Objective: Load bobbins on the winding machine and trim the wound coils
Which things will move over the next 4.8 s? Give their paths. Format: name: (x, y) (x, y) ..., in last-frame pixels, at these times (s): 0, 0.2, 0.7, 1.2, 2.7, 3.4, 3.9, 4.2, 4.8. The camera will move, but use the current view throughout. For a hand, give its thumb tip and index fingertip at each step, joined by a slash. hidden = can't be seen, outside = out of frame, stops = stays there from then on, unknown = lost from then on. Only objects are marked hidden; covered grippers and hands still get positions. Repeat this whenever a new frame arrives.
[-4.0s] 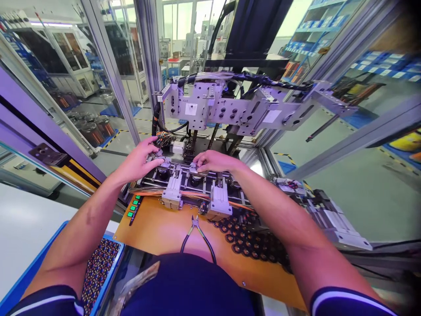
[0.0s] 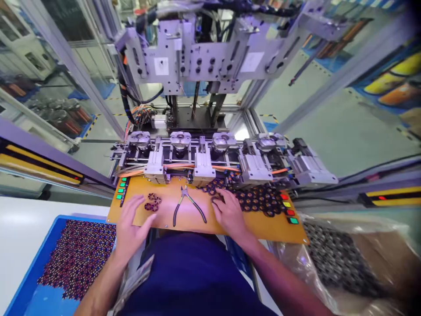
black empty bobbin: (216, 200) (175, 211) (141, 210) (133, 141) (136, 133) (138, 134) stops
black empty bobbin: hidden hidden hidden hidden hidden hidden (226, 204) (227, 205) (184, 207)
left hand: (154, 213)/(148, 199) (166, 223)/(169, 201) (150, 217)/(144, 198) (134, 203)/(126, 193) (141, 204)/(134, 196) (144, 147)/(141, 137) (151, 147)/(142, 133) (150, 147)/(139, 132) (184, 213)/(191, 198)
right hand: (214, 201)/(208, 202) (183, 216)/(178, 215) (151, 214)/(144, 214) (137, 149)/(136, 151) (142, 141)/(139, 142) (203, 184)/(192, 169) (232, 210)/(225, 205) (225, 208)/(218, 207) (188, 216)/(182, 213)

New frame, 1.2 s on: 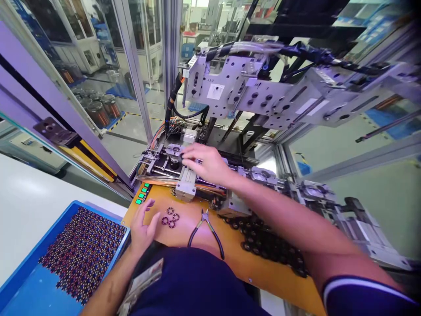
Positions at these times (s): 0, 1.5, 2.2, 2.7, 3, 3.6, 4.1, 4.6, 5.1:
black empty bobbin: (182, 155) (175, 144) (178, 145) stops
black empty bobbin: hidden hidden hidden (254, 245) (258, 247) (234, 247) (227, 153) (221, 155) (221, 157)
left hand: (160, 214)/(154, 201) (161, 215)/(156, 204) (181, 160)/(179, 149) (194, 164)/(182, 145) (194, 165)/(182, 145) (227, 251)/(240, 238) (162, 212)/(155, 197) stops
right hand: (183, 163)/(180, 165) (178, 152)/(175, 152) (249, 222)/(248, 206) (261, 255)/(252, 245) (254, 250)/(245, 246) (237, 259)/(232, 253) (226, 157)/(223, 160) (222, 157)/(220, 161) (229, 164)/(219, 165)

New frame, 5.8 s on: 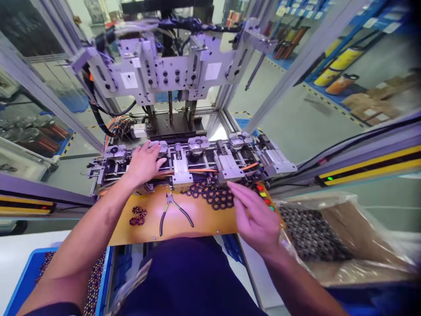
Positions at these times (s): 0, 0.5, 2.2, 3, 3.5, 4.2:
black empty bobbin: hidden (218, 202) (198, 138) stops
left hand: (164, 158)/(161, 147) (169, 200)/(166, 178) unknown
right hand: (232, 201)/(225, 187) (218, 208)/(211, 207) (201, 139)/(197, 142) (223, 138)/(206, 129) (253, 221)/(245, 208) (208, 206)/(205, 208)

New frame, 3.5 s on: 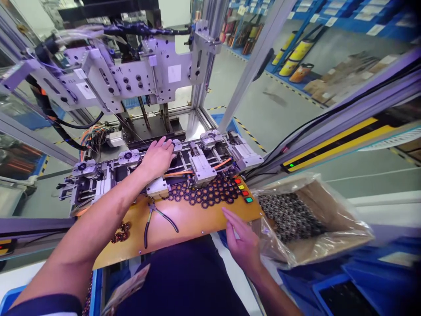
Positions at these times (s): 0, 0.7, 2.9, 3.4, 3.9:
black empty bobbin: hidden (184, 210) (210, 132) (209, 136) (209, 136)
left hand: (173, 154)/(173, 147) (157, 233)/(157, 212) unknown
right hand: (228, 221)/(220, 209) (186, 213)/(183, 215) (213, 133)/(209, 136) (224, 136)/(209, 135) (222, 142)/(206, 137)

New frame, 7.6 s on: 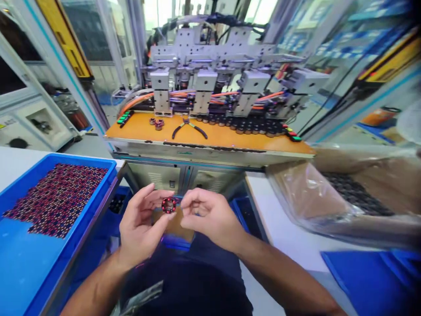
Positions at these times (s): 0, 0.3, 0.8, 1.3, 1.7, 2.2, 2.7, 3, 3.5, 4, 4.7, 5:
red wire wound coil: (169, 205) (164, 201) (169, 205) (173, 211) (172, 217) (177, 226) (175, 224) (176, 225) (176, 229) (177, 233) (178, 237) (177, 233)
left hand: (172, 215)/(154, 186) (169, 212)/(150, 182) (169, 216)/(159, 186) (176, 224)/(175, 202) (173, 227)/(173, 210) (177, 237)/(181, 218) (177, 235)/(177, 214) (178, 236)/(178, 217) (178, 244)/(178, 217) (184, 252)/(182, 224) (179, 259)/(183, 233) (183, 253)/(184, 227)
right hand: (176, 224)/(182, 211) (174, 208)/(180, 216) (178, 205)/(181, 211) (178, 208)/(184, 213) (182, 213)/(191, 219) (185, 216)/(184, 207) (176, 205)/(184, 211) (183, 214)/(188, 219) (185, 222)/(185, 231) (186, 229)/(188, 238) (190, 240)/(190, 239) (189, 233)/(187, 234)

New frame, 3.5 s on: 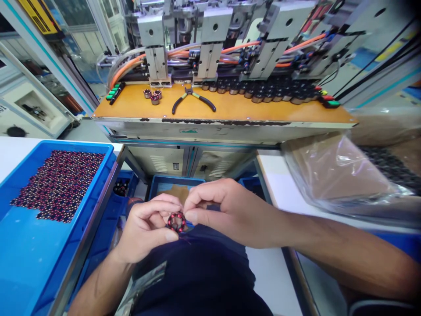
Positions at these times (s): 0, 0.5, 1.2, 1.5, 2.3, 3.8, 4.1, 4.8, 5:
red wire wound coil: (176, 222) (178, 227) (179, 235) (177, 229) (185, 217) (177, 233) (165, 217) (170, 213) (161, 219)
left hand: (179, 239)/(178, 210) (186, 251)/(184, 218) (179, 263)/(185, 228) (184, 254)/(185, 221) (183, 239)/(182, 217) (159, 236)/(182, 224) (162, 245)/(158, 221) (169, 231)/(163, 217) (148, 244)/(143, 216)
right hand: (187, 215)/(187, 226) (189, 222)/(191, 233) (193, 240)/(193, 238) (192, 231)/(190, 231) (197, 216)/(192, 222) unknown

